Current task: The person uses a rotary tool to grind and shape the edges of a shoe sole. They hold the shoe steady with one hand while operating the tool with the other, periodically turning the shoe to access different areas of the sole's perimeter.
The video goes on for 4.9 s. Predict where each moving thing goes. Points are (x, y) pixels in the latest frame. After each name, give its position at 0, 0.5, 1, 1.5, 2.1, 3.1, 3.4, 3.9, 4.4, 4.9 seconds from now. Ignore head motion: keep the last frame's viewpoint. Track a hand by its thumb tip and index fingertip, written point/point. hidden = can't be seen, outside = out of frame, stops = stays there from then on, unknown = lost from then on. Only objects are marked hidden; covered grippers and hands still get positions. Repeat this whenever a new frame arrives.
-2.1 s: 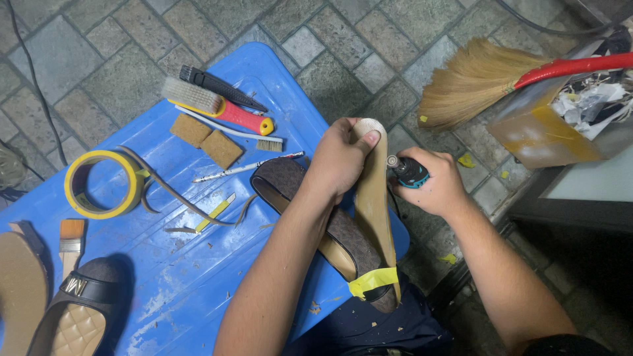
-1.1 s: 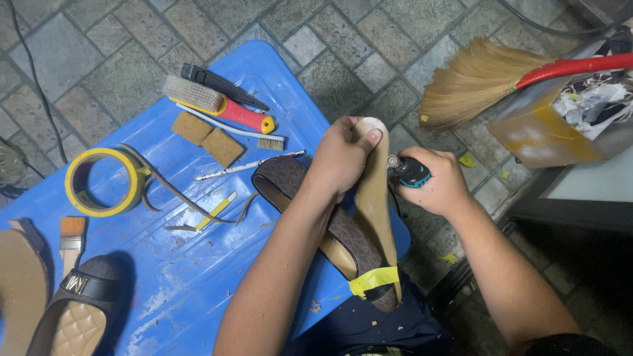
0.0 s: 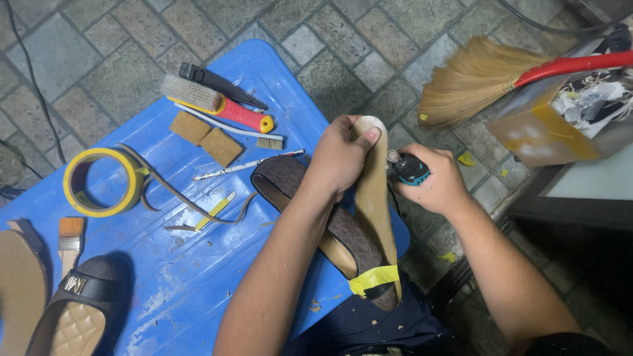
teal and black rotary tool: (410, 168) (408, 177) (410, 173) (410, 169) (411, 171) (408, 178) (409, 177) (409, 181) stops

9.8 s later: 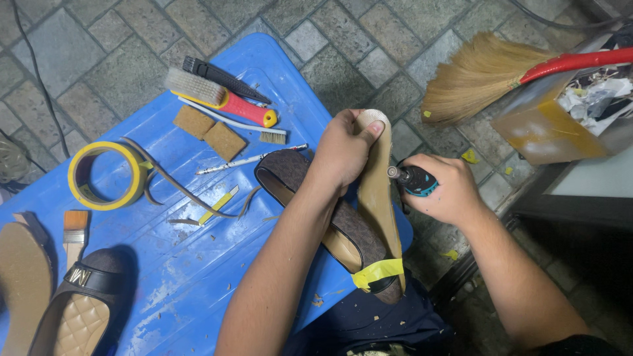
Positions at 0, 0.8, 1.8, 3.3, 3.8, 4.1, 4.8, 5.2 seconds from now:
teal and black rotary tool: (417, 181) (418, 183) (421, 188) (422, 191) (421, 191) (422, 192) stops
right hand: (405, 193)/(406, 167) (406, 195)/(407, 171) (409, 199)/(408, 173) (411, 199)/(410, 177) stops

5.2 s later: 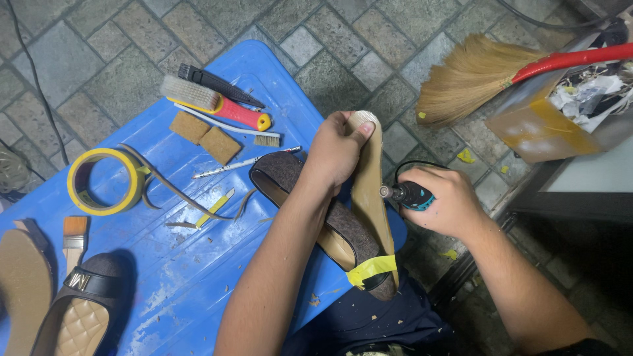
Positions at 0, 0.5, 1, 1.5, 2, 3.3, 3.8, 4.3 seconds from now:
teal and black rotary tool: (414, 196) (414, 192) (416, 198) (414, 171) (412, 176) (419, 178) (410, 157) (411, 182)
left hand: (371, 123)/(363, 119) (371, 123)/(363, 118) (370, 123)/(363, 119) (369, 124)/(363, 120) (371, 124)/(363, 120) (370, 124)/(362, 121) (359, 119)/(367, 119) (358, 118)/(366, 119)
right hand: (403, 203)/(402, 182) (404, 201)/(404, 180) (406, 206)/(404, 185) (402, 183)/(403, 159) (400, 186)/(402, 163) (404, 186)/(407, 165) (396, 168)/(400, 145) (400, 193)/(399, 170)

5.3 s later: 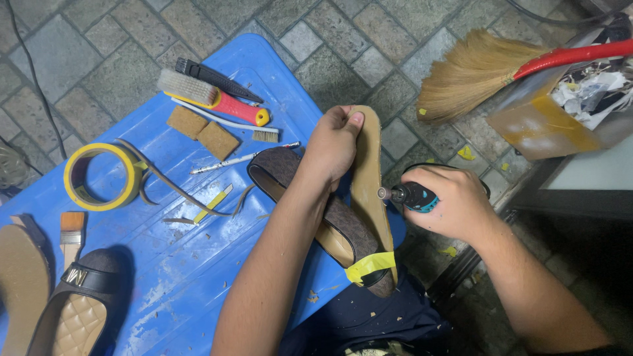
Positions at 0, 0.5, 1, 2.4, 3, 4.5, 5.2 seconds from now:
teal and black rotary tool: (416, 197) (419, 202) (419, 203) (425, 210) (421, 203) (411, 132) (410, 142)
right hand: (406, 204)/(407, 182) (408, 210)/(409, 191) (409, 211)/(409, 189) (414, 217)/(415, 194) (410, 211)/(411, 189) (398, 147)/(402, 124) (398, 154)/(399, 133)

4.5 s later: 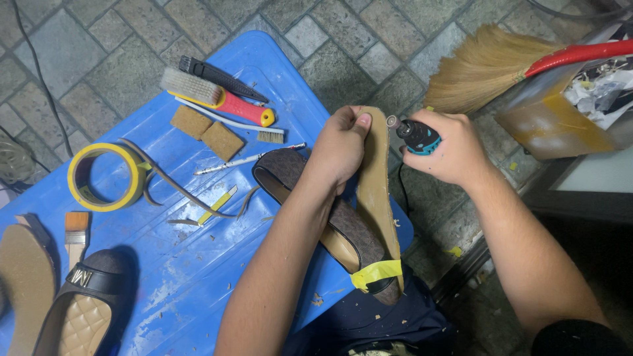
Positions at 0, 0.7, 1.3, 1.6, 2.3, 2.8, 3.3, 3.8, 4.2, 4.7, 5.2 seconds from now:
teal and black rotary tool: (419, 136) (419, 146) (427, 165) (465, 167) (337, 197) (362, 169) (334, 159) (282, 196) (284, 196) (272, 205) (227, 237)
brown flat shoe with taped-on tan sole: (352, 222) (352, 220) (354, 222) (332, 234) (311, 292) (310, 271) (327, 262) (200, 282) (185, 292) (175, 294) (166, 286)
left hand: (366, 112)/(376, 114) (368, 112)/(377, 113) (382, 105)/(383, 104) (349, 153)/(329, 138) (366, 297)/(290, 235) (304, 245)/(223, 201) (279, 228)/(253, 191) (130, 247)/(124, 229) (149, 272)/(111, 227) (140, 273)/(112, 230) (130, 272)/(99, 235)
right hand: (406, 151)/(410, 128) (406, 159)/(408, 137) (409, 178)/(414, 155) (443, 145)/(433, 136) (315, 145)/(313, 146) (339, 120)/(337, 124) (294, 133)/(304, 113) (228, 195)/(251, 151) (240, 190)/(248, 138) (235, 204)/(238, 156) (221, 308)/(210, 281)

